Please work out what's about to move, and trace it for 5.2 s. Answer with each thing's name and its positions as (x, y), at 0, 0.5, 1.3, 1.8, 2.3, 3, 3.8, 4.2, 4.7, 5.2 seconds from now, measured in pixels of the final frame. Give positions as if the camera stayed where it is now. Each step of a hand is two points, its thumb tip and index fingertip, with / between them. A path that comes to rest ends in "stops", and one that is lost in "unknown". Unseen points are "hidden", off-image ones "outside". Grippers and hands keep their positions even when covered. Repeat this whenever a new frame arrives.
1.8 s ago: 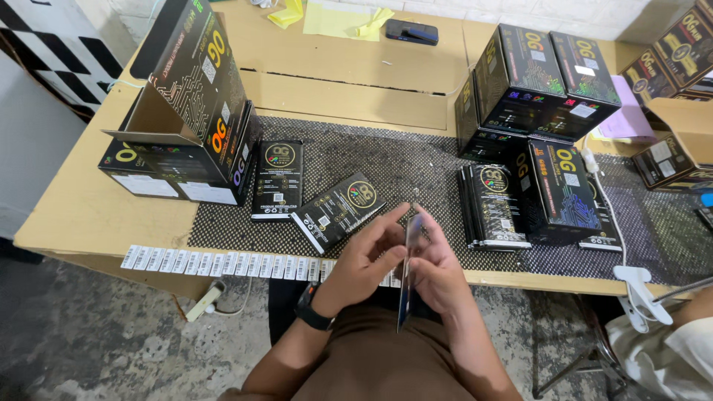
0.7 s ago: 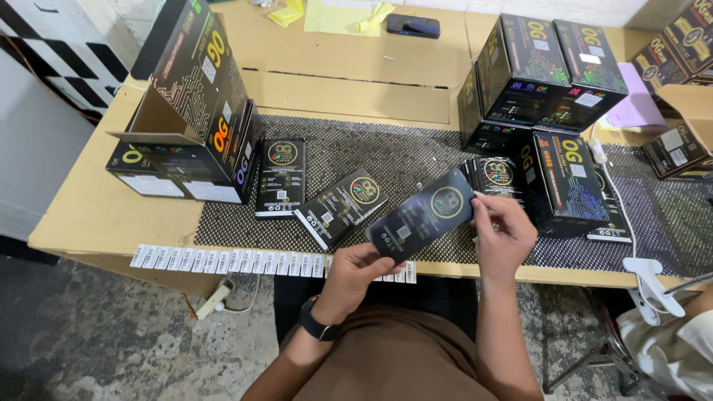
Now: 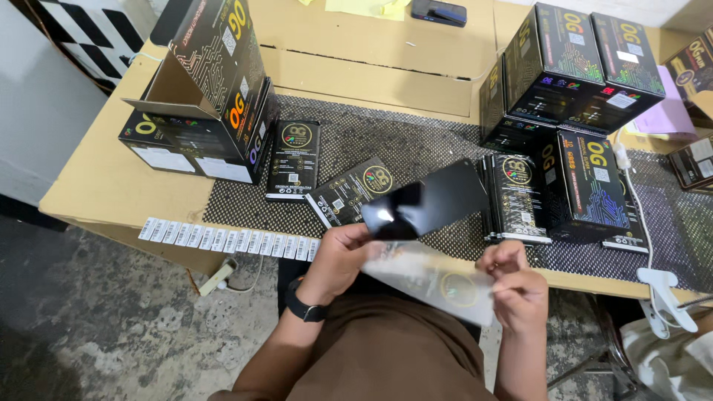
phone screen with printed protective film: (426, 202) (419, 230) (425, 242) (427, 249) (425, 250) (429, 243) (438, 209) (435, 204) (425, 193) (423, 190)
left hand: (386, 248)/(390, 230) (373, 258)/(381, 233) (372, 257)/(381, 236) (372, 259)/(381, 240) (371, 246)/(379, 234) (383, 219)/(386, 222) (399, 224)/(400, 215) (396, 238)/(394, 222) (412, 243)/(399, 226) (406, 238)/(403, 206)
right hand: (496, 291)/(499, 287) (485, 290)/(483, 290) (493, 268)/(489, 265) (491, 277)/(493, 269) (487, 263)/(486, 261) (511, 220)/(510, 219) (446, 274)/(442, 230) (500, 220)/(496, 188) (413, 248)/(418, 233) (411, 243)/(417, 225)

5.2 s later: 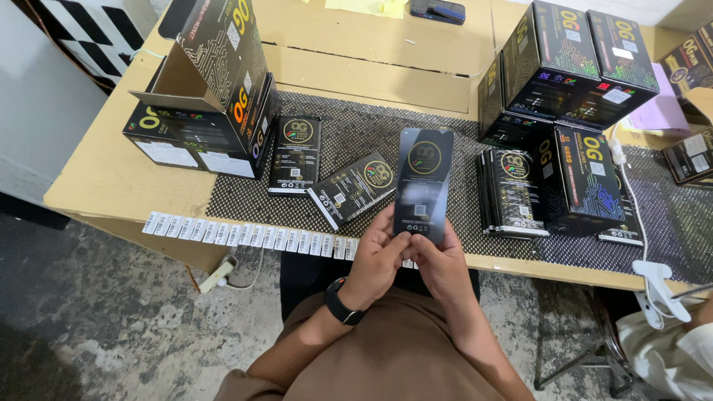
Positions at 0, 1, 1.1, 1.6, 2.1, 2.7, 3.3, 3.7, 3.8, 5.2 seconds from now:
phone screen with printed protective film: (423, 185) (431, 193) (435, 196) (450, 205) (458, 206) (466, 209) (466, 214) (448, 221) (450, 224) (493, 189)
left hand: (407, 232)/(404, 201) (413, 239)/(411, 206) (414, 242)/(413, 208) (423, 250)/(418, 208) (434, 259)/(424, 214) (417, 238)/(428, 234) (394, 226)/(430, 234) (426, 226)/(431, 223) (419, 221)/(430, 224) (451, 248)/(442, 200)
right hand: (412, 238)/(418, 219) (461, 224)/(430, 214) (458, 227)/(435, 212) (444, 227)/(441, 216) (450, 228)/(449, 217) (451, 236)/(451, 222) (456, 240)/(457, 227) (438, 247)/(440, 232) (438, 246)/(439, 232) (477, 213)/(482, 205)

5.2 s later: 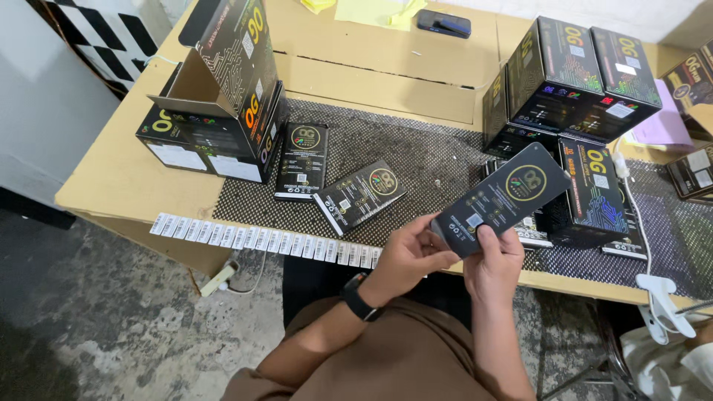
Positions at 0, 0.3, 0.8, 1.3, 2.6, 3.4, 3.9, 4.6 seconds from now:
phone screen with printed protective film: (499, 200) (499, 207) (481, 209) (386, 203) (441, 243) (435, 231) (492, 249) (522, 247)
black OG packaging sleeve: (360, 197) (360, 197) (360, 197) (360, 197) (360, 197) (360, 197) (360, 197) (418, 232)
small white barcode sticker: hidden (425, 268) (425, 268) (425, 268) (441, 240) (431, 225) hidden hidden
left hand: (457, 258)/(448, 210) (445, 233)/(447, 240) (428, 242)/(423, 191) (394, 246)/(407, 210) (430, 285)/(450, 255) (427, 276)/(452, 244) (479, 289)/(478, 234) (414, 273)/(447, 212)
right hand: (483, 224)/(488, 216) (468, 237)/(476, 224) (453, 239)/(463, 229) (443, 299)/(438, 278) (438, 230)/(464, 211) (482, 265)/(504, 235) (476, 268)/(475, 264) (515, 266)/(504, 272)

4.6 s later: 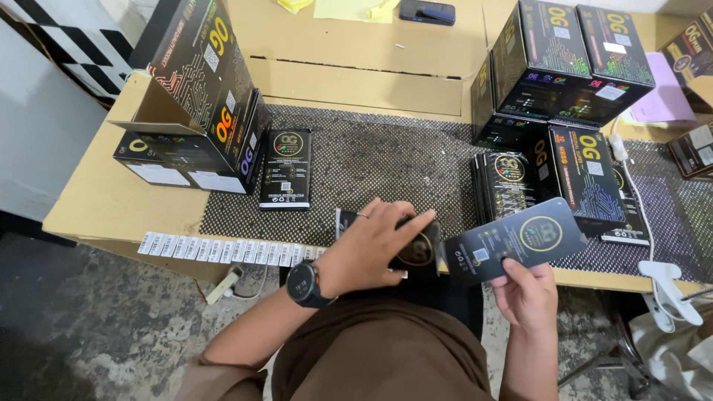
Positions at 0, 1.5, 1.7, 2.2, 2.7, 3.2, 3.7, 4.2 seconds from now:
black OG packaging sleeve: (388, 245) (426, 272) (431, 283) (485, 229) (511, 184) (516, 192) stops
black OG packaging sleeve: (286, 168) (286, 168) (286, 168) (286, 168) (286, 168) (286, 168) (329, 188) (427, 260)
left hand: (404, 276)/(431, 214) (395, 266)/(395, 254) (391, 269)/(402, 251) (439, 246)/(445, 221) (500, 226)/(499, 202) (358, 192)/(324, 161) (341, 214)/(314, 184) (414, 284)/(422, 236)
right hand: (509, 260)/(498, 267) (508, 279)/(504, 274) (501, 287)/(510, 281) (485, 260)/(490, 241) (507, 255)/(523, 226) (518, 240)/(535, 218) (472, 267)/(469, 255) (495, 258)/(490, 261)

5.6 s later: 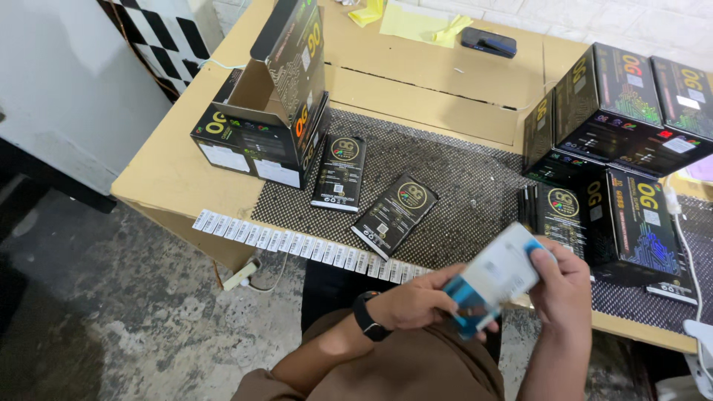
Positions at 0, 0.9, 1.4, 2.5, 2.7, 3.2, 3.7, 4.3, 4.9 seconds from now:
phone screen with printed protective film: (495, 278) (446, 213) (417, 194) (445, 214) (443, 214) (458, 224) (474, 278) (471, 248) (474, 255)
left hand: (462, 308)/(494, 273) (446, 258)/(445, 201) (424, 239)/(412, 187) (443, 263)/(427, 208) (443, 261)/(427, 212) (450, 276)/(453, 221) (451, 320)/(476, 272) (445, 284)/(448, 221) (471, 318)/(491, 300)
right hand: (536, 251)/(527, 244) (458, 276)/(452, 301) (424, 306)/(416, 313) (451, 277)/(470, 240) (428, 280)/(481, 229) (456, 288)/(464, 276) (503, 268)/(494, 243) (509, 240)/(520, 200) (475, 243)/(477, 202)

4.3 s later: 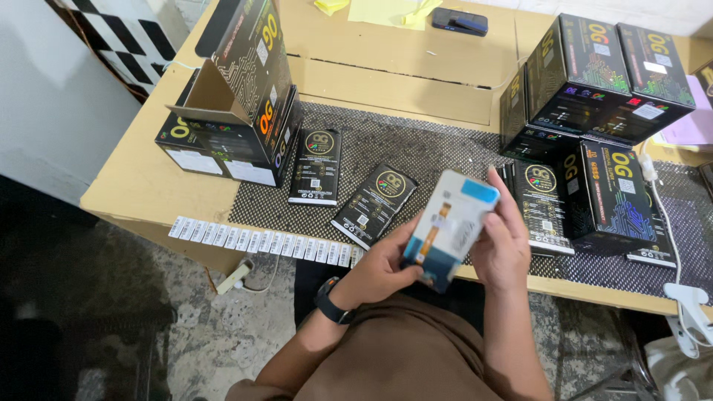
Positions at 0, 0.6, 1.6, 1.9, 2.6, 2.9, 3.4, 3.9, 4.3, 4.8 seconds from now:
phone screen with printed protective film: (450, 231) (452, 237) (447, 239) (457, 233) (435, 210) (444, 203) (426, 193) (438, 251) (444, 264) (437, 260)
left hand: (426, 269)/(425, 206) (452, 300)/(469, 281) (432, 277)/(444, 252) (425, 273)/(438, 275) (396, 244)/(399, 231) (415, 245)/(413, 234) (381, 240)/(378, 241) (369, 275)/(380, 260) (365, 272)/(375, 256) (361, 266)/(361, 219)
right hand: (487, 219)/(496, 179) (454, 225)/(454, 184) (447, 231)/(458, 198) (461, 223)/(472, 202) (499, 206)/(501, 200) (442, 216)/(439, 221) (468, 309)/(468, 305) (501, 341)/(494, 338) (494, 357)/(488, 369) (498, 319)/(500, 319)

